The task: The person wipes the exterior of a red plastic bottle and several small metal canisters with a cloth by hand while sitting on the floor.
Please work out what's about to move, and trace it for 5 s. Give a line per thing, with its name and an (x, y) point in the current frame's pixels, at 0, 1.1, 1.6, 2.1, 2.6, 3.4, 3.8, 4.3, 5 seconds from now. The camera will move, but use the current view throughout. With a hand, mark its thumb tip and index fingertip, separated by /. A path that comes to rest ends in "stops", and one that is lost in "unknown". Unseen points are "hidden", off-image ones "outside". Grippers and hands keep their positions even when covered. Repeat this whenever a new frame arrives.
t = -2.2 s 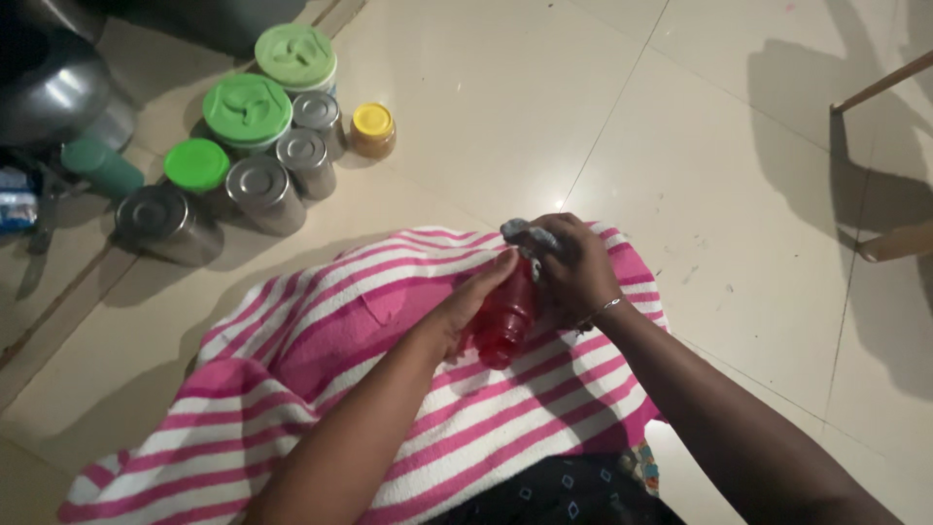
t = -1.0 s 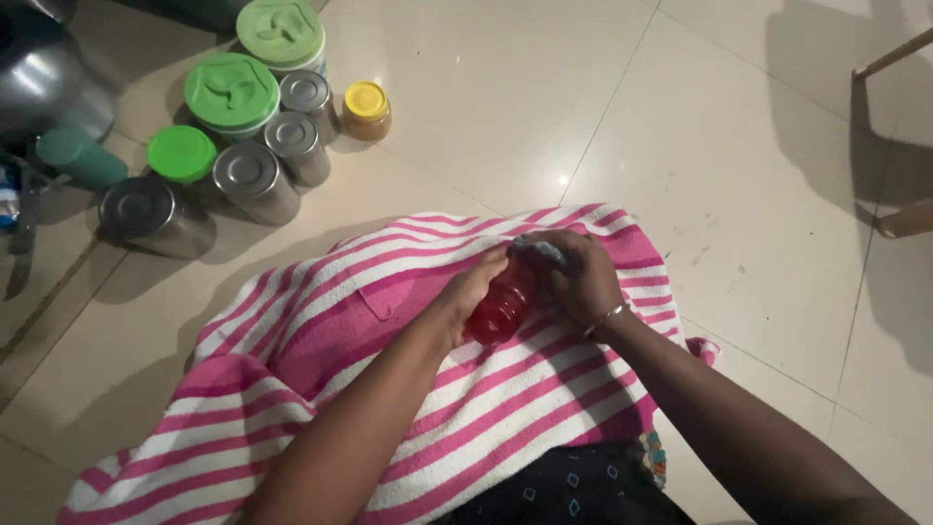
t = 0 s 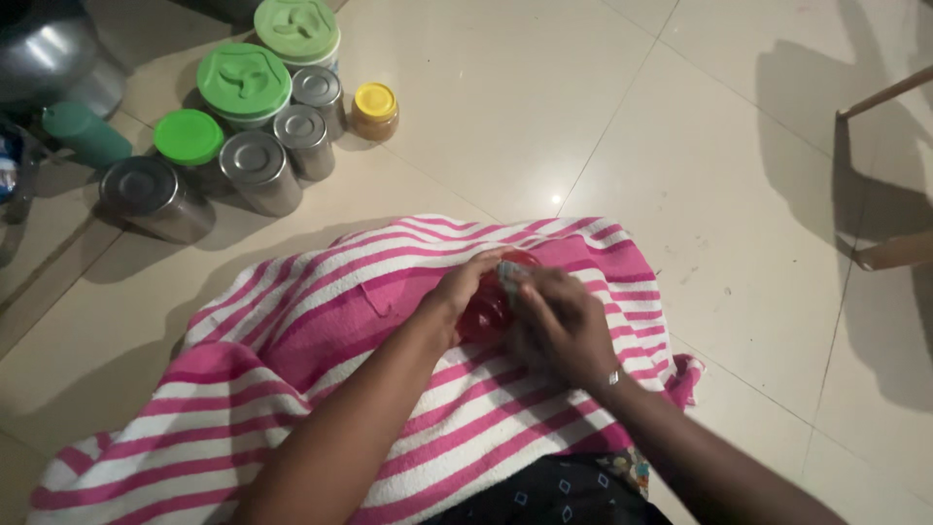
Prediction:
red plastic bottle: (493, 299) (494, 289) (513, 293) (530, 266) (519, 261) (516, 255) (530, 291) (510, 345) (502, 310)
grey wiping cloth: (515, 289) (543, 297) (557, 291) (572, 307) (553, 307) (548, 280) (668, 256) (573, 317) (568, 310)
left hand: (495, 248)/(520, 247) (495, 251)/(515, 255) (487, 242)/(527, 275) (552, 309)/(528, 225) (523, 303)/(494, 230) (492, 282)/(517, 224) (523, 329)/(536, 251) (475, 336)/(550, 356) (475, 322)/(550, 276)
right hand: (523, 294)/(515, 284) (555, 304)/(546, 283) (521, 330)/(517, 253) (556, 269)/(551, 252) (533, 283)/(551, 271) (535, 277)/(547, 270) (690, 220)/(684, 214) (549, 374)/(514, 290) (544, 305)/(535, 261)

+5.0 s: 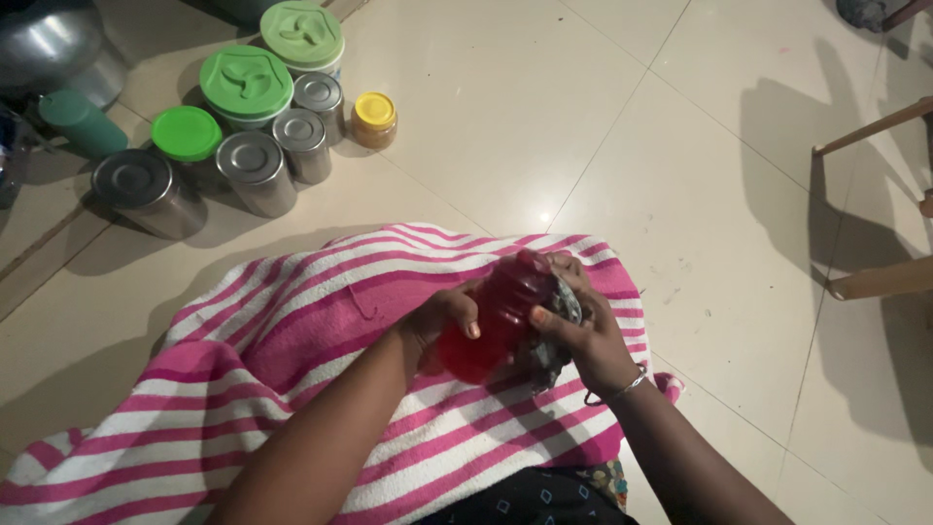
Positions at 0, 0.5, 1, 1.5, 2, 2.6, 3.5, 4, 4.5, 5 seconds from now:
red plastic bottle: (493, 321) (505, 283) (509, 291) (497, 271) (497, 317) (528, 315) (509, 316) (512, 312) (498, 293) (504, 287)
grey wiping cloth: (557, 324) (565, 315) (544, 289) (529, 288) (511, 289) (590, 282) (554, 322) (559, 310) (533, 310) (518, 292)
left hand: (466, 331)/(541, 289) (511, 321)/(524, 257) (517, 339)/(517, 257) (506, 314)/(472, 238) (517, 349)/(512, 320) (535, 355)/(529, 266) (488, 357)/(520, 286) (499, 357)/(525, 282) (511, 327)/(506, 256) (508, 304)/(510, 260)
right hand: (534, 317)/(527, 274) (562, 306)/(558, 278) (505, 318)/(526, 248) (528, 310)/(527, 257) (514, 332)/(509, 275) (598, 227)/(591, 226) (521, 347)/(531, 296) (540, 339)/(554, 277) (515, 336)/(536, 284) (521, 320)/(520, 252)

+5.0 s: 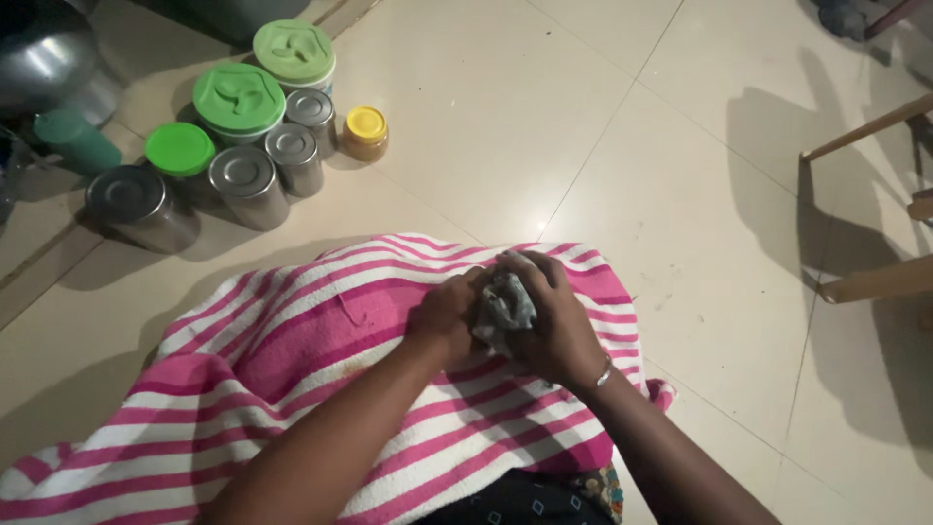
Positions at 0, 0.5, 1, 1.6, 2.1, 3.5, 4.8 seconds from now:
red plastic bottle: (491, 300) (497, 294) (492, 314) (498, 325) (501, 333) (518, 299) (510, 291)
grey wiping cloth: (504, 305) (581, 301) (544, 316) (538, 305) (548, 294) (614, 296) (571, 302)
left hand: (496, 316)/(497, 274) (512, 336)/(502, 263) (493, 358)/(502, 286) (501, 369)/(515, 302) (506, 364)/(517, 305) (514, 317)/(498, 276) (512, 310)/(492, 266)
right hand: (508, 332)/(505, 266) (590, 285)/(594, 252) (524, 329)/(518, 275) (554, 313)/(526, 267) (527, 271)/(534, 263) (650, 251)/(629, 256) (557, 287)/(565, 263)

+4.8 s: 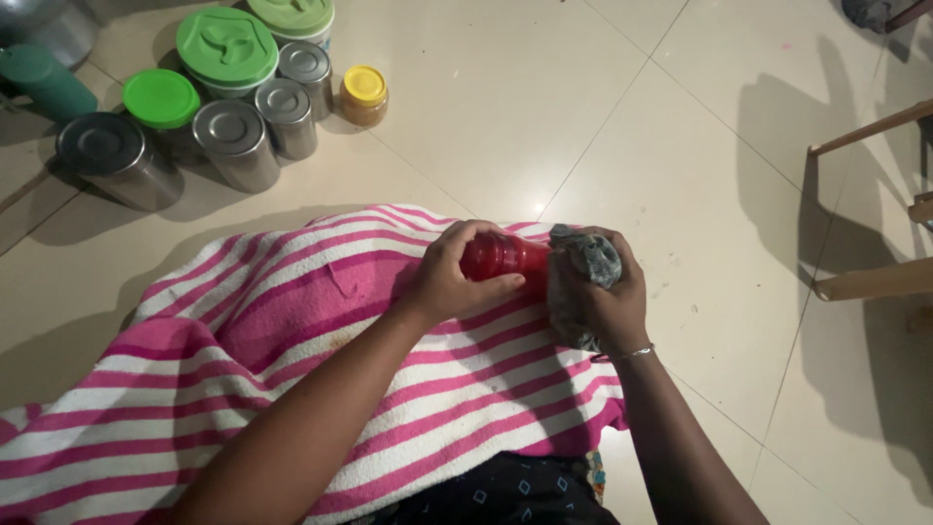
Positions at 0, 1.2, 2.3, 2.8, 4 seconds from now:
red plastic bottle: (518, 262) (513, 282) (493, 269) (496, 277) (504, 291)
grey wiping cloth: (580, 277) (540, 236) (540, 271) stops
left hand: (518, 282)/(499, 236) (526, 317)/(520, 253) (517, 296)/(491, 253) (510, 309)/(498, 255) (497, 312)/(519, 258)
right hand: (566, 261)/(576, 237) (524, 232)/(523, 219) (528, 269)/(525, 257) (529, 264)/(527, 251) (532, 268)/(537, 247)

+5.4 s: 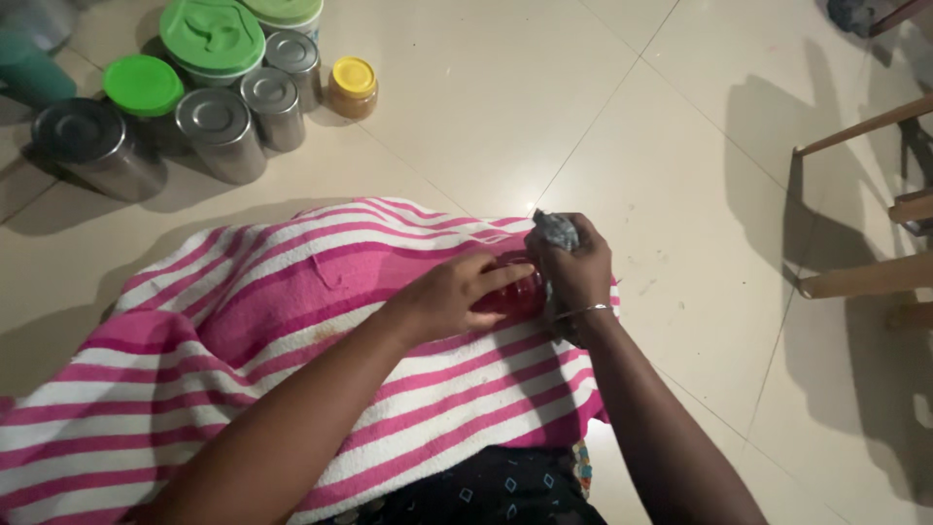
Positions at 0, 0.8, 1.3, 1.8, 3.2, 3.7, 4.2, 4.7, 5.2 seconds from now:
red plastic bottle: (512, 287) (491, 286) (493, 269) (489, 277) (458, 235) (459, 238) (460, 240) (469, 254) (469, 290)
grey wiping cloth: (553, 241) (527, 270) (540, 258) (523, 263) (496, 317) (468, 252) (563, 271) (510, 267) (478, 241)
left hand: (494, 328)/(528, 269) (493, 311)/(503, 257) (506, 273)/(493, 240) (489, 308)/(492, 236) (484, 268)/(467, 207) (467, 277)/(447, 217) (477, 270)/(467, 222) (489, 282)/(484, 228) (471, 323)/(479, 275)
right hand: (535, 236)/(543, 224) (517, 260)/(517, 239) (540, 249)/(542, 233) (515, 261)/(516, 236) (497, 342)/(491, 296) (464, 303)/(457, 220) (561, 291)/(550, 261) (538, 261)/(519, 221) (454, 227)/(462, 233)

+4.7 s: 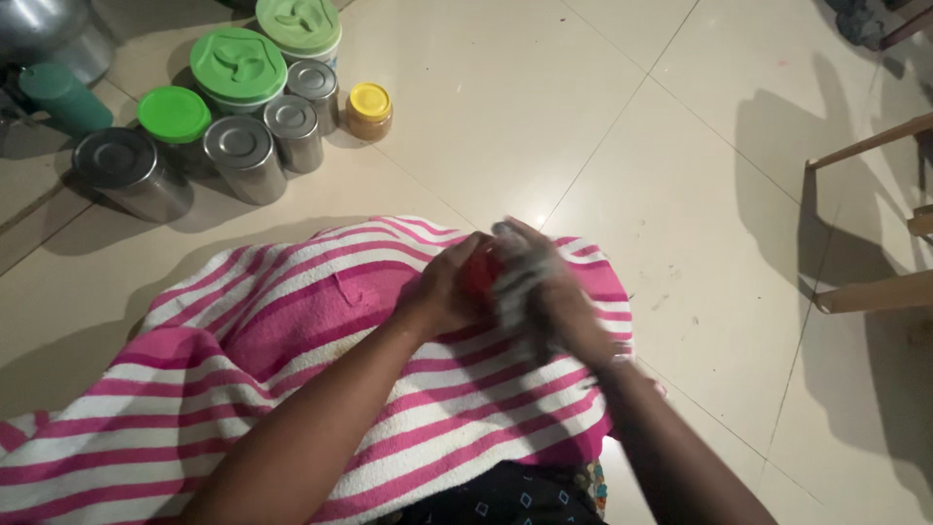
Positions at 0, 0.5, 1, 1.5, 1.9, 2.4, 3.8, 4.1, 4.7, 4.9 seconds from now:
red plastic bottle: (483, 273) (482, 308) (482, 290) (481, 271) (457, 248) outside hidden hidden hidden hidden
grey wiping cloth: (522, 286) (491, 260) (468, 277) (514, 253) (507, 258) (363, 144) outside outside outside (249, 1)
left hand: (502, 300)/(497, 247) (485, 340)/(492, 292) (481, 320)/(475, 280) (481, 311)/(463, 239) (475, 283)/(449, 202) (263, 41)/outside outside outside outside outside
right hand: (549, 279)/(530, 241) (467, 247)/(475, 252) (460, 320)/(442, 277) (506, 211)/(496, 222) (483, 233)/(484, 213) (333, 81)/(332, 82) outside outside outside (245, 28)/outside

